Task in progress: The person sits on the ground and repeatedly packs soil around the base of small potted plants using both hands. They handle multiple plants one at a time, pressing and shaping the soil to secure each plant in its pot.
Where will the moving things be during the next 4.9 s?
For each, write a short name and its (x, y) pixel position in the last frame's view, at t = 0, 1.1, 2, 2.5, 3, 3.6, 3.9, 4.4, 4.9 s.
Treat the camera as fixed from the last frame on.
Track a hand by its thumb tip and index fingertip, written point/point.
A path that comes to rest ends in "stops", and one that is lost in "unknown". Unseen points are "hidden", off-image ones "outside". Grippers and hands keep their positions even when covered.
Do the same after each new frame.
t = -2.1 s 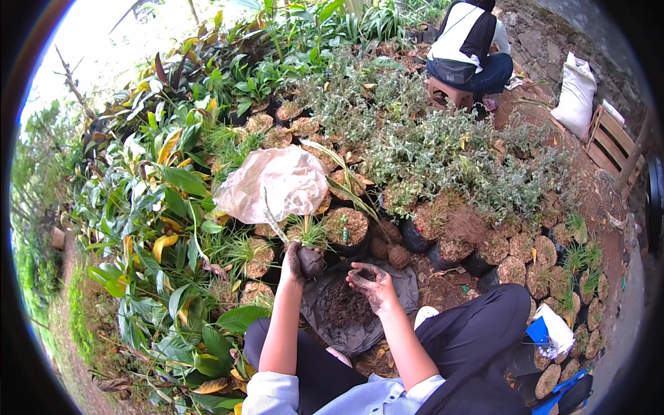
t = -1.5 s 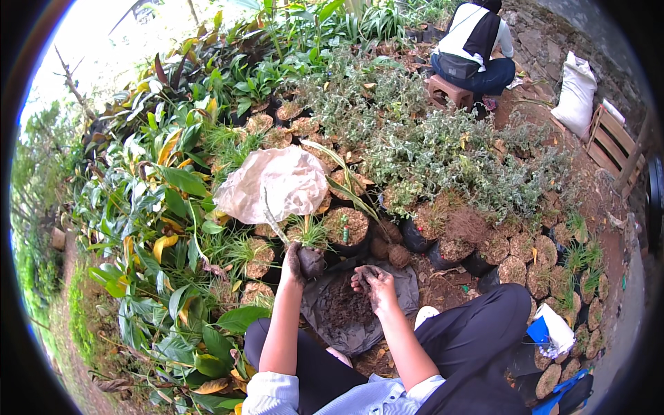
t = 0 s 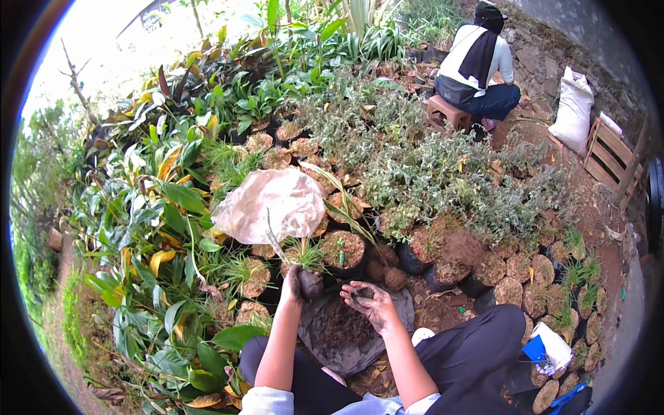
snake plant with soil root ball: (309, 282) (304, 285) (302, 287) (303, 287) (309, 285) (340, 274) (362, 260) (373, 259) (364, 269)
flattened lump of wet soil: (363, 294) (366, 289) (360, 292) (361, 292) (364, 289) (403, 255) (441, 219) (444, 194) (397, 248)
left hand: (298, 263)/(309, 265) (292, 265)/(302, 269) (291, 267)/(299, 272) (291, 267)/(300, 272) (295, 265)/(307, 269) (325, 254)/(341, 255) (346, 244)/(361, 241) (352, 234)/(374, 242) (349, 250)/(369, 252)
right hand: (360, 292)/(356, 283) (361, 291)/(359, 282) (352, 297)/(354, 283) (353, 295)/(352, 286) (362, 290)/(358, 284) (400, 253)/(395, 247) (436, 212)/(430, 210) (455, 187)/(440, 187) (396, 249)/(398, 229)

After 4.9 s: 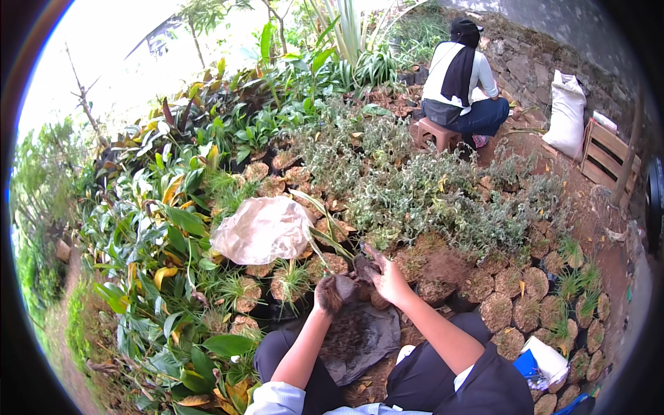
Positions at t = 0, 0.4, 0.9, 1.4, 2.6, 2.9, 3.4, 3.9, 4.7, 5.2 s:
snake plant with soil root ball: (341, 287) (328, 291) (319, 291) (323, 290) (374, 287) (388, 281) (380, 280) (371, 287) (387, 258) (373, 277)
flattened lump of wet soil: (366, 268) (352, 267) (327, 290) (329, 284) hidden hidden hidden hidden hidden hidden
left hand: (327, 270)/(347, 272) (315, 274)/(334, 268) (303, 273)/(328, 269) (307, 275)/(328, 272) (363, 268)/(375, 262) (371, 261)/(381, 262) (369, 263)/(371, 257) (346, 270)/(354, 266) (363, 245)/(374, 232) (359, 252)/(368, 254)
right hand: (364, 268)/(367, 249) (350, 271)/(349, 263) (322, 296)/(320, 281) (320, 298)/(319, 280) (365, 298)/(366, 282) (387, 286)/(383, 274) (373, 288)/(372, 280) (366, 293)/(369, 279) (379, 277)/(380, 259) (363, 290)/(366, 275)

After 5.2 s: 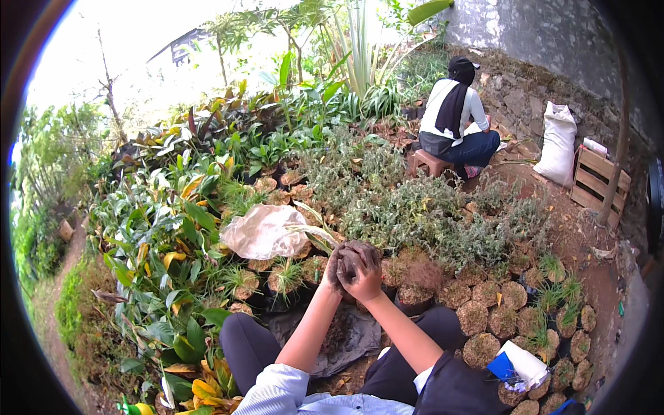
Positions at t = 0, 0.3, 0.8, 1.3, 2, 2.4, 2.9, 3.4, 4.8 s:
snake plant with soil root ball: (353, 259) (341, 266) (323, 279) (312, 286) (309, 288) (301, 287) (299, 292) (300, 291) (293, 297)
left hand: (344, 242)/(351, 243) (329, 250)/(338, 250) (316, 270)/(321, 266) (304, 273)/(317, 268) (298, 284)/(306, 280) (296, 270)/(301, 273) (297, 276)/(300, 281) (297, 276)/(301, 282) (290, 282)/(294, 286)
right hand: (343, 263)/(345, 251) (337, 264)/(334, 257) (316, 280)/(314, 270) (301, 291)/(299, 278) (299, 290)/(296, 281) (312, 279)/(315, 264) (339, 328)/(341, 318) (324, 331)/(329, 316) (341, 316)/(336, 311)

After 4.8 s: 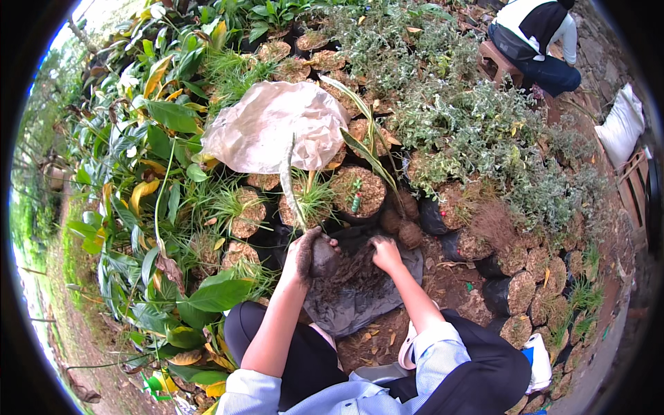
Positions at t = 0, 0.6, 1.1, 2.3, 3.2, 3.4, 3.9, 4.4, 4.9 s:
snake plant with soil root ball: (323, 254) (320, 254) (324, 253) (392, 242) (356, 233) (343, 242) (343, 251) (342, 253) (346, 250)
left hand: (317, 228)/(323, 234) (313, 227)/(320, 234) (316, 227)/(322, 233) (384, 206)/(391, 213) (363, 187)/(370, 197) (351, 205)/(353, 212) (348, 215)/(353, 221) (349, 217)/(353, 222) (352, 217)/(357, 225)
right hand: (375, 251)/(370, 243) (375, 253)/(368, 244) (361, 257)/(362, 233) (385, 255)/(379, 246) (382, 245)/(376, 233) (393, 241)/(382, 236) (390, 237)/(378, 236) (388, 230)/(377, 236) (394, 228)/(385, 229)

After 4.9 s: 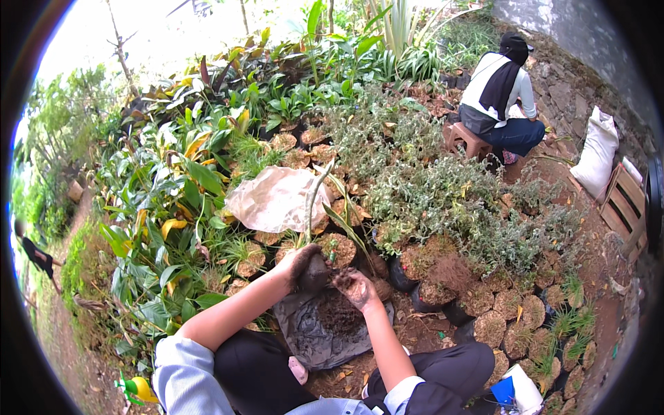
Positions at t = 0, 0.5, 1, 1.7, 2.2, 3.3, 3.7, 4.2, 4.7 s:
small handful of dark soil: (343, 281) (353, 282) (361, 281) (354, 281) (359, 285) (352, 276) (353, 278) stops
right hand: (356, 270)/(349, 270) (359, 265)/(352, 264) (377, 259)/(366, 275) (359, 267)/(357, 264) (377, 263)/(365, 282) (369, 256)/(356, 267) (358, 258)/(351, 261) (369, 255)/(358, 263) (372, 255)/(361, 270)

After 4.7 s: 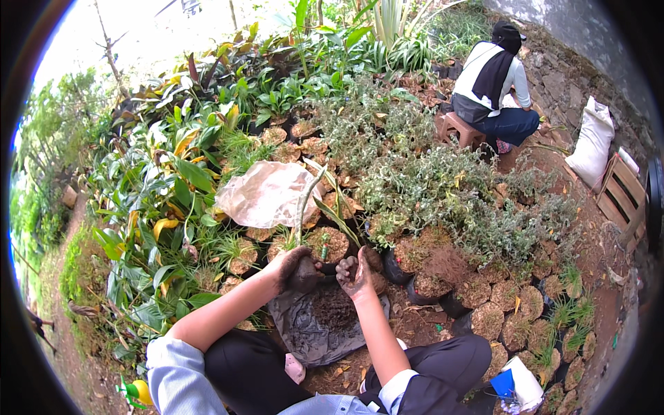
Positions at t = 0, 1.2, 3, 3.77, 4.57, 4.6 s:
snake plant with soil root ball: (303, 273) (302, 273) (308, 255) (306, 273) (311, 272) (311, 271)
small handful of dark soil: (350, 270) (334, 263) (357, 241) (349, 268) (359, 275) (358, 274)
left hand: (308, 249)/(313, 257) (309, 249)/(315, 256) (304, 229)/(311, 234) (305, 252)/(310, 256) (311, 251)/(316, 256) (311, 251)/(316, 256)
right hand: (363, 248)/(353, 264) (339, 254)/(334, 250) (351, 236)/(345, 227) (346, 263)/(341, 260) (350, 265)/(351, 265) (350, 265)/(351, 266)

